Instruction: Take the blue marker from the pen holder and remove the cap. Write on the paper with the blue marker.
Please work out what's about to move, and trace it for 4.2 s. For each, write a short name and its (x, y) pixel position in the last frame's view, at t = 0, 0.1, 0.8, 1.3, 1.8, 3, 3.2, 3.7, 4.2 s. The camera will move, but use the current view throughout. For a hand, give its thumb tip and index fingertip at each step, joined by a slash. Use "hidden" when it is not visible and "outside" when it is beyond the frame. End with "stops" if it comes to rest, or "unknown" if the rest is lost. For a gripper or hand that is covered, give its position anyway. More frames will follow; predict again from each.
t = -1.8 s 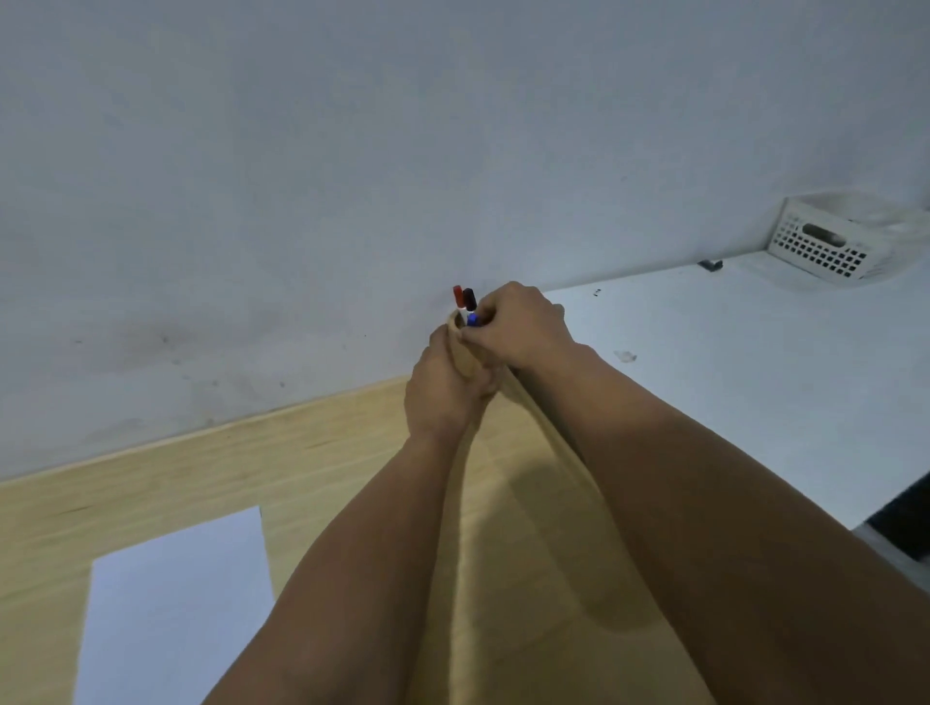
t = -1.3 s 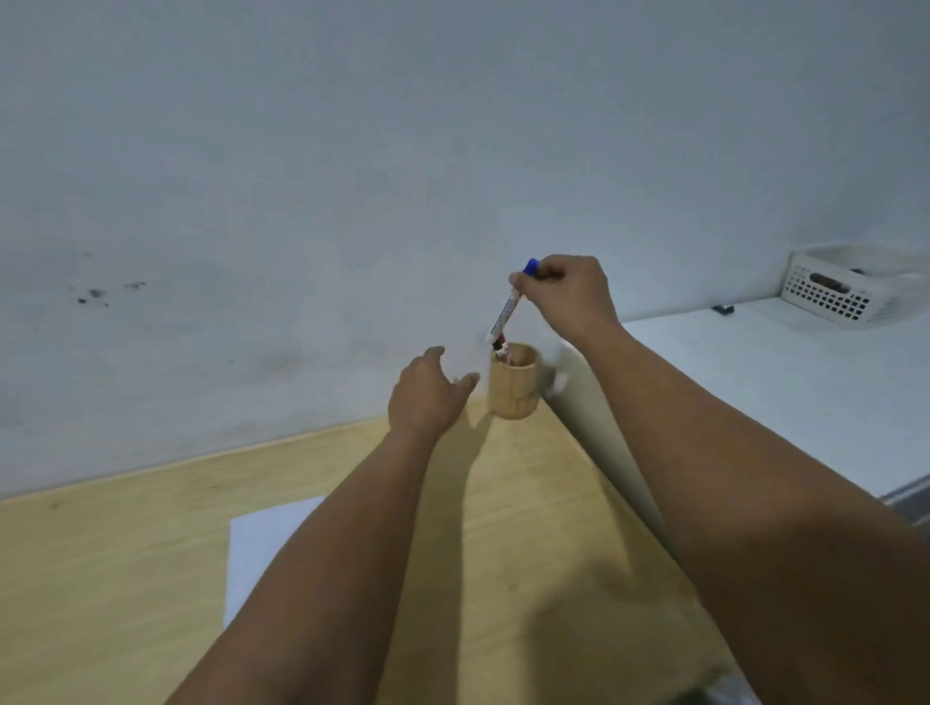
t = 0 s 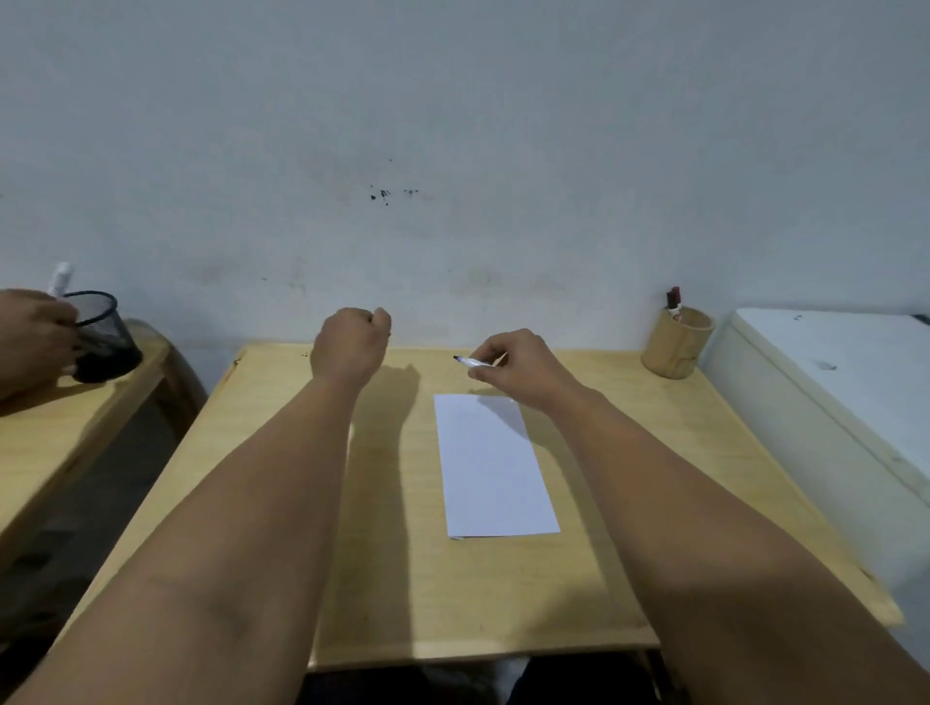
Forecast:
blue marker with white barrel: (480, 363) (495, 352) (524, 322) (491, 363) (477, 387) (469, 385) (469, 385) (478, 378) (487, 359)
left hand: (376, 313)/(372, 353) (391, 330)/(370, 362) (437, 408)/(406, 396) (468, 502)/(445, 419) (467, 507)/(442, 418) (461, 533)/(433, 420) (461, 534)/(433, 421) (463, 531)/(435, 421) (406, 399)/(405, 390)
right hand: (474, 372)/(475, 372) (491, 352)/(489, 352) (521, 339)/(500, 319) (465, 368)/(456, 382) (445, 376)/(450, 396) (437, 387)/(439, 403) (439, 387)/(440, 404) (440, 373)/(451, 392) (453, 365)/(460, 357)

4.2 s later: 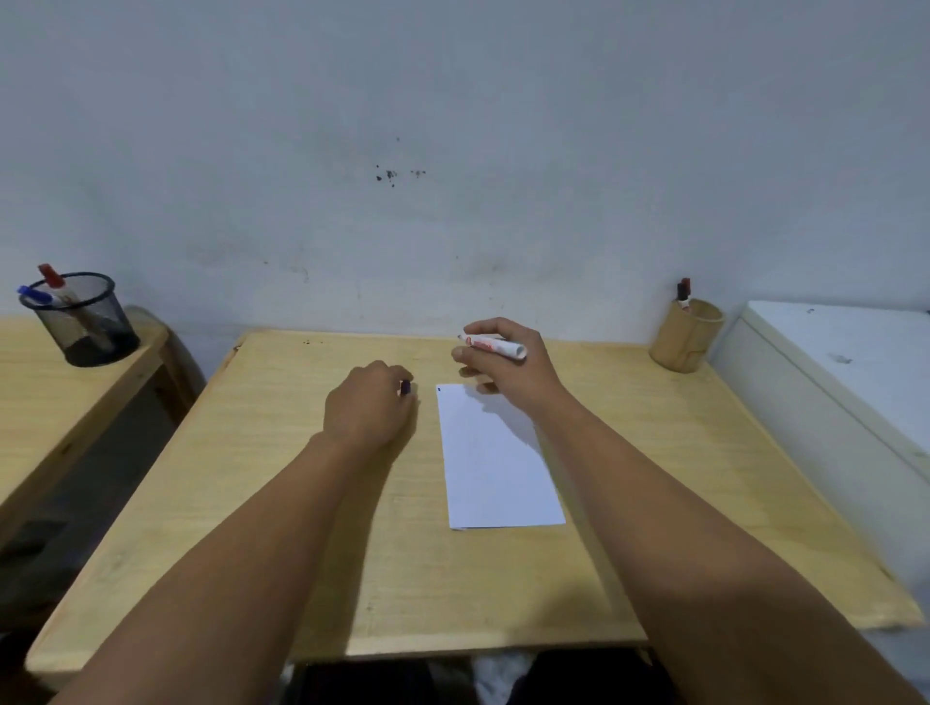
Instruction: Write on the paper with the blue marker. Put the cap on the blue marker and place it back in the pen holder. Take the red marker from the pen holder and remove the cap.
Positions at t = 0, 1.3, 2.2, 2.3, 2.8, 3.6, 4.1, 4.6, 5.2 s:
blue marker with white barrel: (494, 346) (604, 349) (686, 307) stops
blue marker cap: (404, 387) (590, 330) (685, 294) stops
red marker with white barrel: (687, 301) (687, 301) (687, 301) (687, 301) (693, 299) (700, 277) (511, 302) (516, 280) (543, 331)
red marker cap: (686, 285) (686, 285) (686, 285) (686, 285) (689, 287) (669, 251) (463, 284) (428, 340) (394, 394)
left hand: (409, 387)/(409, 379) (595, 325)/(596, 331) (729, 341)/(689, 309) (721, 340)/(688, 311) (714, 342)/(687, 313) (675, 254)/(646, 291) (468, 248)/(468, 295) (400, 378)/(383, 378) (422, 408)/(398, 384)
right hand: (459, 352)/(466, 344) (608, 357)/(604, 344) (716, 264)/(703, 286) (705, 286)/(685, 290) (693, 299)/(694, 297) (695, 258)/(674, 256) (513, 313)/(515, 314) (517, 322)/(497, 303) (511, 328)/(503, 333)

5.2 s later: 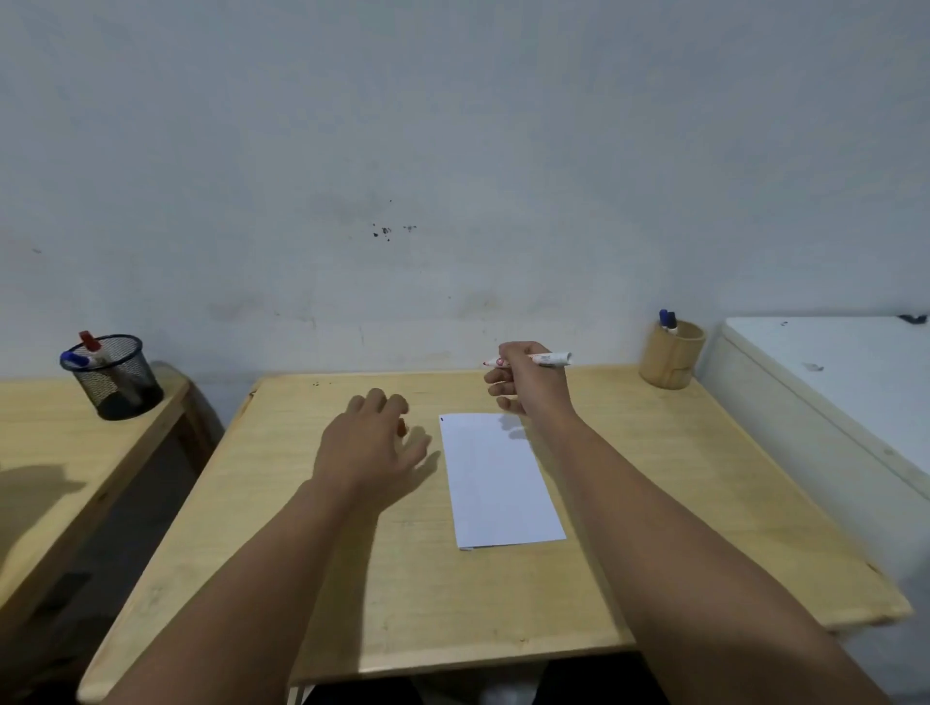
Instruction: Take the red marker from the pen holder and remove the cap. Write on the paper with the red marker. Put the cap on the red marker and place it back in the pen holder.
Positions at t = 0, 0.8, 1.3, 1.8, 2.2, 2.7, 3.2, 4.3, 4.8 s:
red marker with white barrel: (532, 359) (484, 402) (481, 400) (477, 400) (476, 401) (477, 400) (491, 386) (569, 374) (722, 295)
red marker cap: (400, 426) (402, 426) (402, 426) (402, 426) (402, 426) (402, 426) (402, 426) (550, 358) (718, 274)
left hand: (426, 437)/(403, 417) (475, 529)/(447, 439) (478, 529)/(453, 442) (478, 533)/(442, 437) (478, 534)/(430, 442) (477, 534)/(430, 443) (436, 438)/(409, 400) (548, 354)/(546, 353) (654, 319)/(637, 318)
right hand: (503, 358)/(496, 363) (456, 398)/(462, 419) (457, 408)/(460, 425) (455, 410)/(462, 427) (453, 410)/(458, 425) (452, 410)/(456, 425) (444, 376)/(463, 402) (563, 379)/(553, 367) (716, 299)/(708, 290)

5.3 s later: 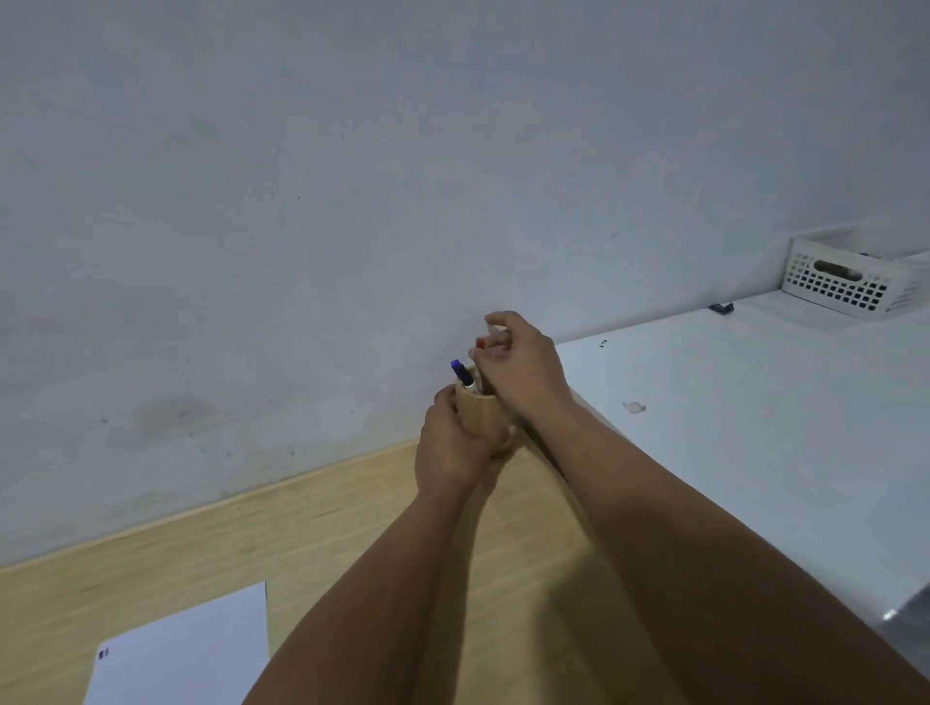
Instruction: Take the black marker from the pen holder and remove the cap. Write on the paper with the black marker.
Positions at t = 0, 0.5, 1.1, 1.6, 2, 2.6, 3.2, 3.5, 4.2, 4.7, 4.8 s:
red marker with white barrel: (481, 371) (492, 390) stops
red marker cap: (482, 343) (494, 381) stops
black marker with white barrel: (472, 388) (490, 353) (350, 515) (117, 600) (161, 549) (170, 575) (175, 595) (175, 592) (174, 597) (161, 558) (137, 562)
black marker cap: (466, 376) (483, 332) (245, 492) outside outside outside outside outside outside outside outside
left hand: (514, 424)/(465, 388) (504, 430)/(468, 392) (218, 448)/(249, 503) outside outside outside outside outside outside outside outside/(7, 685)
right hand: (469, 349)/(480, 329) (474, 333)/(476, 337) (282, 496)/(274, 499) (110, 615)/(108, 616) (168, 552)/(127, 533) (97, 569)/(94, 628) (126, 623)/(145, 654) (130, 623)/(146, 653) (134, 620)/(136, 657) (71, 595)/(99, 586) (111, 587)/(94, 551)

